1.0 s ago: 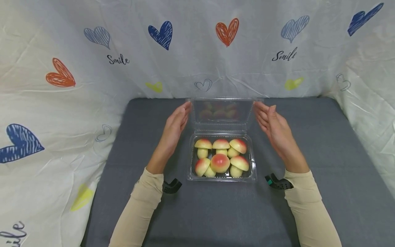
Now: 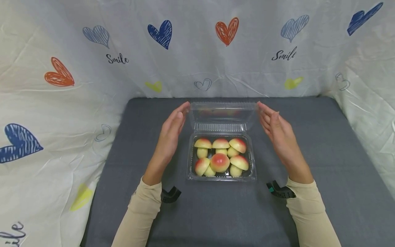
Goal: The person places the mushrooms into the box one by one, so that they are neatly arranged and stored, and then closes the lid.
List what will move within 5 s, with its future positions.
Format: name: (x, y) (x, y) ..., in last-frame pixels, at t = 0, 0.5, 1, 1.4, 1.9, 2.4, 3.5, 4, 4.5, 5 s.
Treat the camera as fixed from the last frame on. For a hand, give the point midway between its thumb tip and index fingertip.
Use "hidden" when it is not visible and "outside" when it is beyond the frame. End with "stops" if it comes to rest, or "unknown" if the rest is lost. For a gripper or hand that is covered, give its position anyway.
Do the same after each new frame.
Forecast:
clear plastic box with hinged lid: (222, 141) (222, 143) (222, 145) (222, 147) (222, 150) (223, 152) stops
left hand: (183, 109) (184, 113) (185, 118) (185, 122) (187, 128) (188, 132) (191, 139) (188, 150) (188, 157) (190, 160)
right hand: (265, 109) (267, 112) (266, 119) (265, 125) (263, 131) (261, 137) (258, 154) (256, 160) (253, 163) (251, 165)

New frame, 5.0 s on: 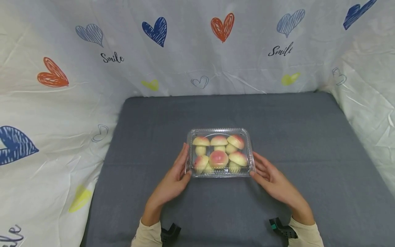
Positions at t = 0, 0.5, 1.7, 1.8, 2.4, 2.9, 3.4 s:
left hand: (188, 159) (187, 160) (189, 174) stops
right hand: (249, 162) (250, 167) (250, 178) (250, 177) (248, 174) stops

